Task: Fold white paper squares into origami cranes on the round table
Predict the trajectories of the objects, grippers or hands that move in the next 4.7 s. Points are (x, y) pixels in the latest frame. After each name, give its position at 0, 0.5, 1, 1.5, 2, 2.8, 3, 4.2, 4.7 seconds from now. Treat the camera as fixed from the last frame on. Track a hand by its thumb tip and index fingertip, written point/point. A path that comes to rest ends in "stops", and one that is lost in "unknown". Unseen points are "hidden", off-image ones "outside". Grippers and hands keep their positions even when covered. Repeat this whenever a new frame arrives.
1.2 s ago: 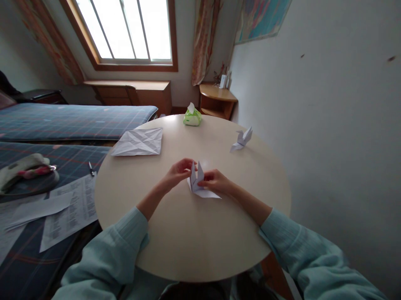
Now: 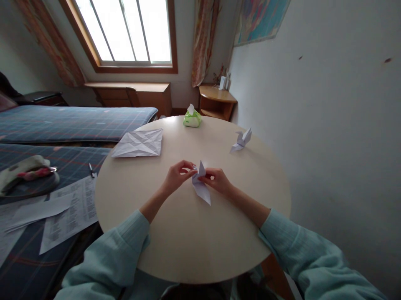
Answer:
right hand: (199, 178)/(199, 179) (199, 178)/(200, 180) (198, 179)/(200, 181) (202, 170)/(203, 172) stops

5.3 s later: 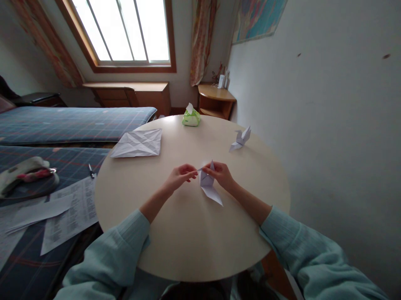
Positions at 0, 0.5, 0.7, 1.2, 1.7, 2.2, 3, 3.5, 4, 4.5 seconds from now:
white origami crane: (207, 181) (204, 182) (205, 182) (198, 175) (198, 175) (198, 169) stops
left hand: (199, 172)/(197, 173) (198, 172)/(195, 172) (200, 175)/(198, 173) (194, 171)/(194, 171) (194, 170)/(194, 170) (192, 170)/(191, 172) (189, 170)/(189, 170) (194, 172)/(193, 172) (191, 173)/(190, 174) (190, 172)/(188, 174)

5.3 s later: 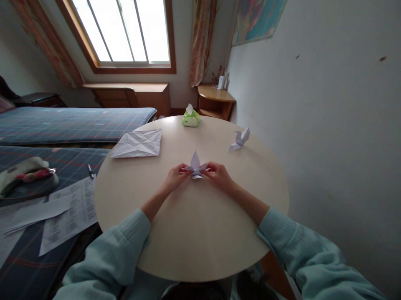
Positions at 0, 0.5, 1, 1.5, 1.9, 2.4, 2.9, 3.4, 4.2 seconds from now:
white origami crane: (196, 169) (198, 168) (247, 142) (256, 143) (253, 145) stops
creased white paper square: (138, 144) (138, 144) (138, 144) (138, 144) (138, 144) (138, 144) (138, 144) (137, 145) (172, 155)
left hand: (193, 172)/(191, 170) (192, 168)/(190, 167) (190, 168)/(189, 168) (190, 169)/(190, 171) (190, 169)/(191, 171) (190, 170)/(191, 171) (183, 167)/(185, 168) (146, 158)/(144, 152) (166, 163)/(173, 161)
right hand: (200, 171)/(200, 170) (203, 168)/(205, 170) (252, 144)/(252, 145) (262, 144)/(260, 144) (247, 150)/(248, 153) (250, 148)/(247, 148) (250, 150)/(248, 146) (252, 154)/(249, 150) (264, 150)/(260, 144)

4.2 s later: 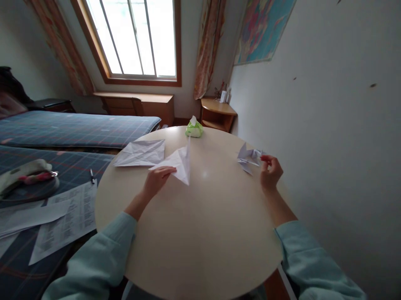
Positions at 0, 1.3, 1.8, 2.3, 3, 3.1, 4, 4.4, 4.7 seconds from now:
creased white paper square: (176, 165) (197, 191) (194, 179) (196, 174) (199, 176) (199, 175) (199, 180) (199, 173) (199, 177)
left hand: (169, 172)/(176, 171) (183, 185)/(177, 164) (183, 173)/(181, 171) (182, 171)/(179, 165) (181, 175)/(180, 169) (181, 175)/(180, 168) (181, 187)/(186, 185) (179, 174)/(175, 184) (180, 179)/(177, 180)
right hand: (266, 163)/(262, 158) (218, 188)/(216, 170) (218, 171)/(223, 163) (213, 175)/(217, 163) (216, 176)/(214, 169) (217, 175)/(215, 168) (217, 187)/(212, 181) (217, 173)/(221, 183) (216, 176)/(220, 178)

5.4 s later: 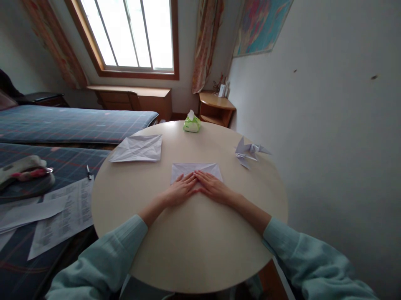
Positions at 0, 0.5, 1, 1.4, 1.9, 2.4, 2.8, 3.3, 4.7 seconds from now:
creased white paper square: (196, 172) (196, 173) (199, 175) (194, 187) (195, 186) (191, 188) (191, 188) (189, 187) (182, 204)
left hand: (199, 190)/(201, 177) (188, 182)/(190, 175) (177, 166)/(174, 169) (176, 177)/(176, 171) (190, 186)/(196, 180) (190, 184)/(191, 179) (190, 183)/(196, 180) (191, 184)/(197, 180) (189, 192)/(187, 187)
right hand: (199, 188)/(195, 174) (207, 184)/(208, 169) (218, 166)/(216, 166) (210, 178)/(214, 181) (208, 181)/(211, 181) (210, 188)/(203, 190) (206, 191)/(200, 193) (202, 198)/(196, 198) (203, 190)/(206, 186)

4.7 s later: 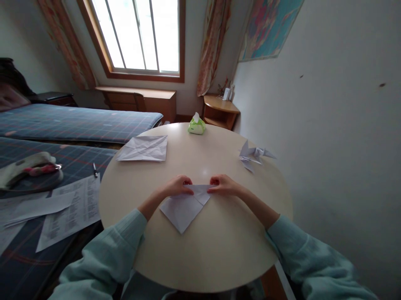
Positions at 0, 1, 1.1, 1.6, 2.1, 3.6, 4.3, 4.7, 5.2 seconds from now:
creased white paper square: (186, 203) (203, 195) (204, 195) (206, 193) (201, 187) (197, 188) (201, 186) (198, 184) (206, 172)
left hand: (194, 193)/(192, 187) (195, 189)/(190, 194) (197, 192)/(193, 197) (190, 186)/(195, 195) (194, 185)/(196, 185) (195, 187)/(199, 179) (197, 195)/(202, 183) (191, 186)/(201, 182) (193, 176)/(202, 165)
right hand: (208, 190)/(211, 187) (217, 167)/(209, 169) (215, 170)/(210, 167) (214, 178)/(212, 167) (213, 182)/(212, 173) (220, 192)/(217, 193) (215, 195)/(210, 187) (214, 192)/(210, 184) (201, 184)/(200, 172)

